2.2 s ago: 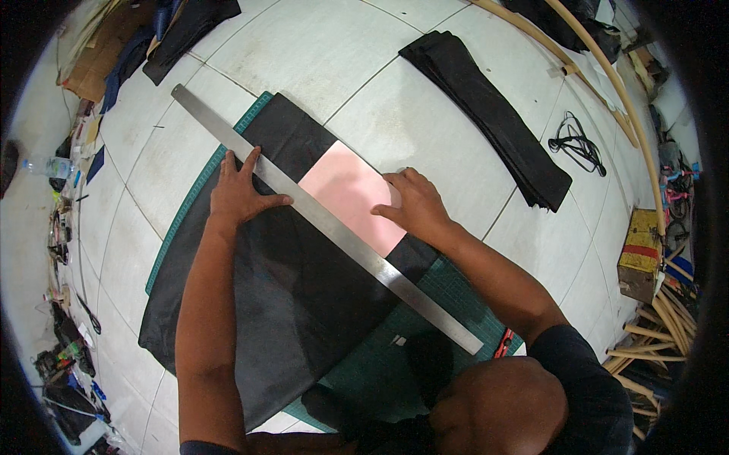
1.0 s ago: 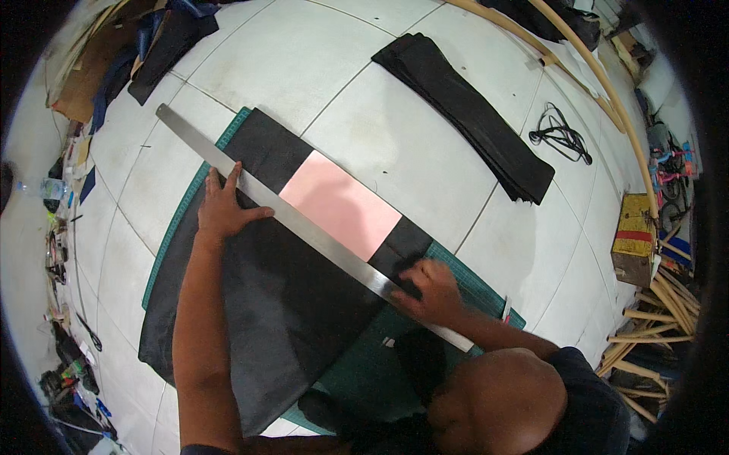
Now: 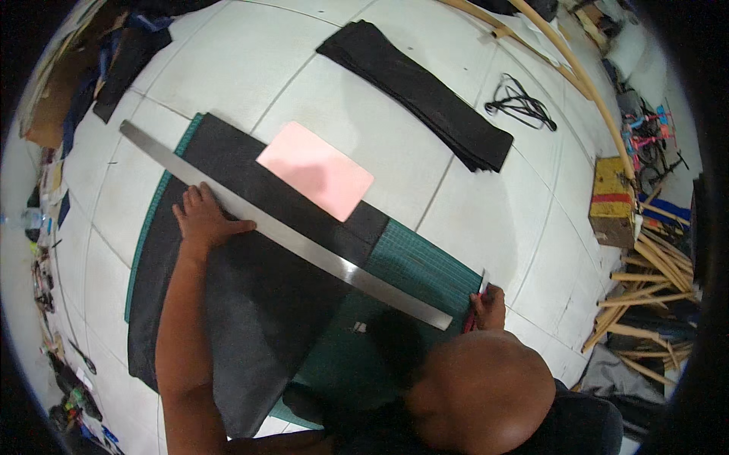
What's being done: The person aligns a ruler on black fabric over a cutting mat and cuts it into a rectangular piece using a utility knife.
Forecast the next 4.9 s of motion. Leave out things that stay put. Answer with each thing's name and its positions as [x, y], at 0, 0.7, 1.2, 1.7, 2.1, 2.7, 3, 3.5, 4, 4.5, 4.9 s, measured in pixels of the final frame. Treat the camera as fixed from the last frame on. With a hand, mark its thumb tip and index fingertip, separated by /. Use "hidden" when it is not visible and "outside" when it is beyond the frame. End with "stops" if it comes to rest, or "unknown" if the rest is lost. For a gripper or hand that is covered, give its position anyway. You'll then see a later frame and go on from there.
long steel ruler: [279, 233] [279, 233] [279, 233] [279, 233] [279, 233] [279, 233] [279, 233] [279, 233] [279, 220] [277, 212] [256, 235]
red utility knife: [475, 307] [269, 173] [177, 166] [180, 168] [220, 195] [418, 298] [393, 268] [335, 331] [384, 281] [385, 301] [370, 321]
right hand: [472, 298]/[487, 289] [309, 170]/[316, 162] [213, 184]/[221, 172] [204, 186]/[214, 171] [262, 215]/[263, 201] [440, 313]/[440, 304] [404, 275]/[412, 259] [401, 251]/[406, 225] [399, 296]/[414, 268] [388, 308]/[400, 285] [371, 326]/[381, 302]

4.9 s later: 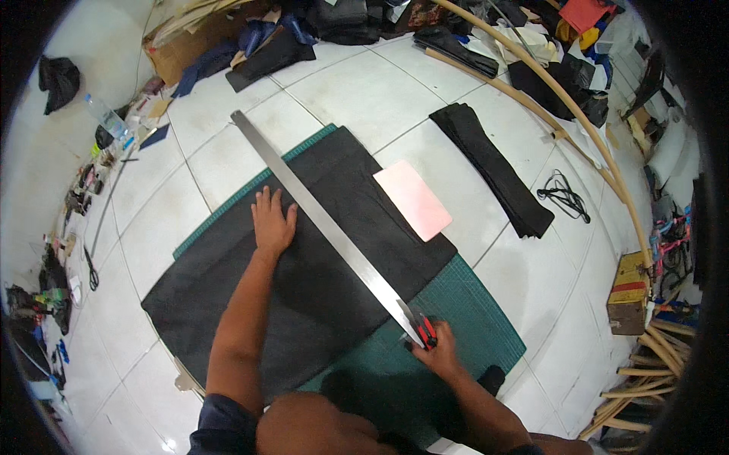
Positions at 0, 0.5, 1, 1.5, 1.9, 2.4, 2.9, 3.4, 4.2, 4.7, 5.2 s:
long steel ruler: [338, 240] [329, 252] [327, 253] [328, 261] [331, 261] [329, 266] [327, 267] [329, 267] [331, 264] [324, 267] [324, 268]
pink rectangular template card: [412, 200] [412, 200] [412, 200] [412, 200] [412, 200] [411, 200] [394, 203] [351, 229] stops
red utility knife: [424, 329] [416, 342] [417, 351] [462, 306] [485, 297] [483, 307] stops
left hand: [293, 205]/[276, 189] [298, 205]/[276, 184] [302, 214]/[275, 182] [301, 217]/[275, 183] [307, 216]/[275, 184] [308, 215]/[275, 182] [305, 217]/[275, 180] [299, 228]/[275, 181] [298, 229]/[278, 180] [296, 234]/[275, 181] [298, 237]/[276, 181]
right hand: [412, 346]/[427, 327] [409, 359]/[422, 344] [411, 364]/[422, 348] [451, 322]/[465, 320] [479, 305]/[495, 302] [420, 221]/[451, 197] [430, 217]/[433, 213] [379, 239]/[386, 231] [401, 366]/[415, 341] [387, 309]/[393, 285] [333, 252]/[342, 228]

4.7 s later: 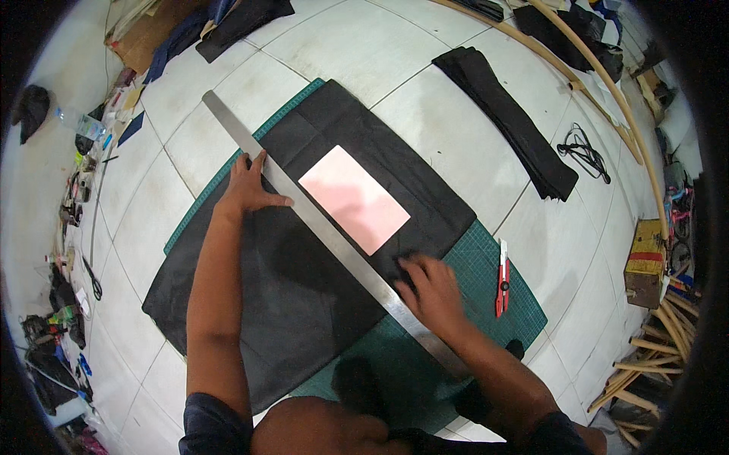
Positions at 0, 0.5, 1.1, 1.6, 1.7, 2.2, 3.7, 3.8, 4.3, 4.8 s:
right hand: [400, 289]/[405, 261] [334, 226]/[341, 198] [337, 219]/[344, 190] [340, 211]/[354, 174] [345, 206]/[358, 170] [353, 203]/[361, 170] [404, 325]/[413, 301] [394, 306]/[399, 280] [373, 275]/[374, 249] [402, 327]/[416, 306]

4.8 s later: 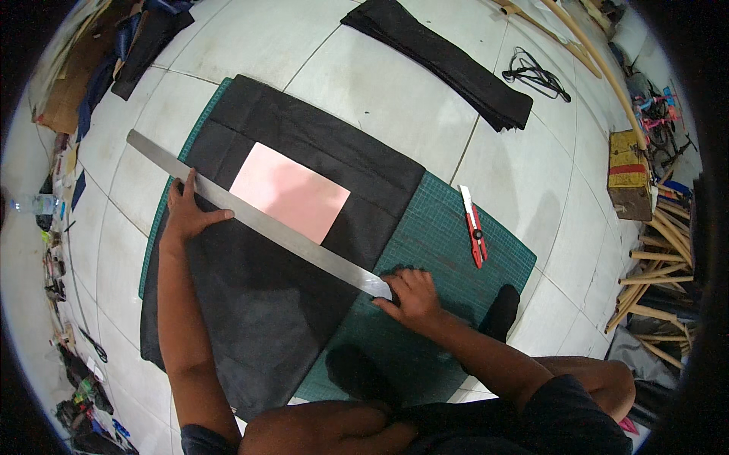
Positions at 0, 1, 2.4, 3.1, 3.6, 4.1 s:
pink rectangular template card: [289, 192] [289, 192] [322, 164] [436, 137] stops
red utility knife: [474, 229] [474, 229] [474, 229] [474, 231] [289, 172] [196, 169]
left hand: [232, 218]/[191, 169] [233, 219]/[193, 170] [238, 219]/[192, 173] [260, 233]/[203, 189] [264, 232]/[207, 185] [266, 233]/[211, 185]
right hand: [379, 304]/[386, 278] [315, 232]/[305, 210] [358, 173]/[363, 164] [466, 242]/[480, 238] [312, 194]/[316, 174] [215, 182]/[224, 171]

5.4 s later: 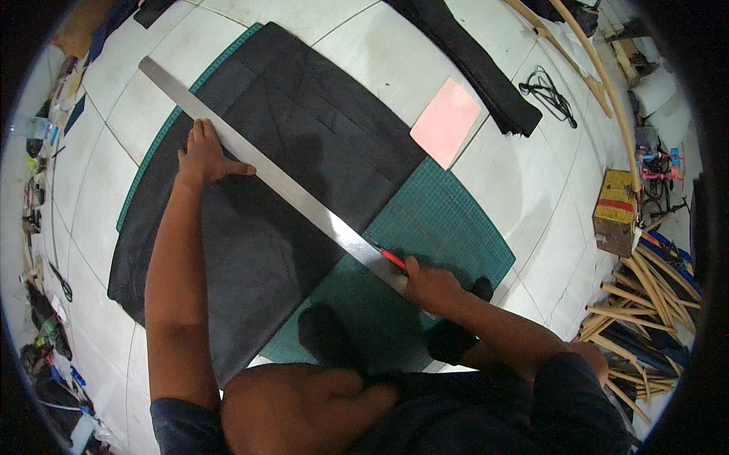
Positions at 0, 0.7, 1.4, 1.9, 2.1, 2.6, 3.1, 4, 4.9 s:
long steel ruler: [287, 190] [263, 168] [236, 201] [234, 198] [234, 198] [251, 211] [255, 224] hidden [255, 215]
pink rectangular template card: [445, 123] [445, 123] [445, 123] [445, 123] [445, 123] [445, 123] [445, 123] [462, 110] [260, 178]
red utility knife: [394, 260] [374, 264] [351, 306] [347, 317] [349, 316] [386, 272] [443, 231] stops
left hand: [250, 177]/[202, 120] [221, 165]/[187, 147] [183, 172]/[169, 157] [194, 162]/[169, 149] [196, 167]/[173, 153] [191, 172]/[170, 152] [228, 212]/[187, 174] unknown
right hand: [407, 281]/[413, 270] [372, 279]/[386, 262] [354, 313]/[369, 297] [357, 317]/[363, 295] [357, 319]/[363, 298] [384, 277]/[403, 265] [459, 159]/[480, 166] [479, 109]/[492, 111] [272, 173]/[280, 156]

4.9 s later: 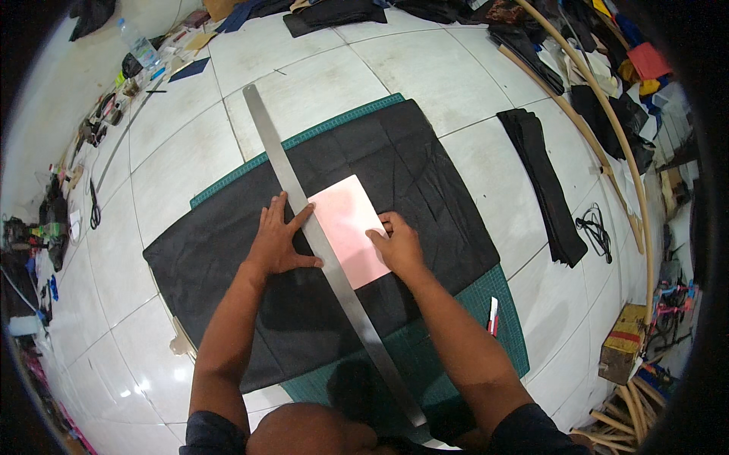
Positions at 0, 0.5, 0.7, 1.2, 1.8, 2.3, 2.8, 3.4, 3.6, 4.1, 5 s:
long steel ruler: [327, 260] [325, 260] [323, 261] [329, 273] [331, 273] [327, 272] [328, 272] [330, 274] [329, 275] [327, 274] [332, 281]
pink rectangular template card: [351, 231] [348, 231] [346, 231] [348, 230] [349, 230] [351, 231] [351, 231] [348, 230] [347, 230] [348, 230] [535, 255]
left hand: [318, 268]/[310, 205] [316, 269]/[308, 208] [315, 270]/[308, 208] [313, 268]/[306, 205] [312, 266]/[308, 206] [313, 264]/[308, 204] [312, 264]/[306, 204] [313, 265]/[307, 205] [312, 265]/[306, 205] [310, 261]/[305, 204] [311, 265]/[284, 194]
right hand: [369, 233]/[380, 221] [363, 234]/[375, 222] [362, 234]/[376, 221] [368, 231]/[378, 219] [371, 240]/[386, 228] [371, 368]/[385, 349] [375, 359]/[385, 341] [361, 277]/[392, 245] [361, 277]/[391, 243] [398, 246]/[395, 229] [540, 289]/[536, 284]

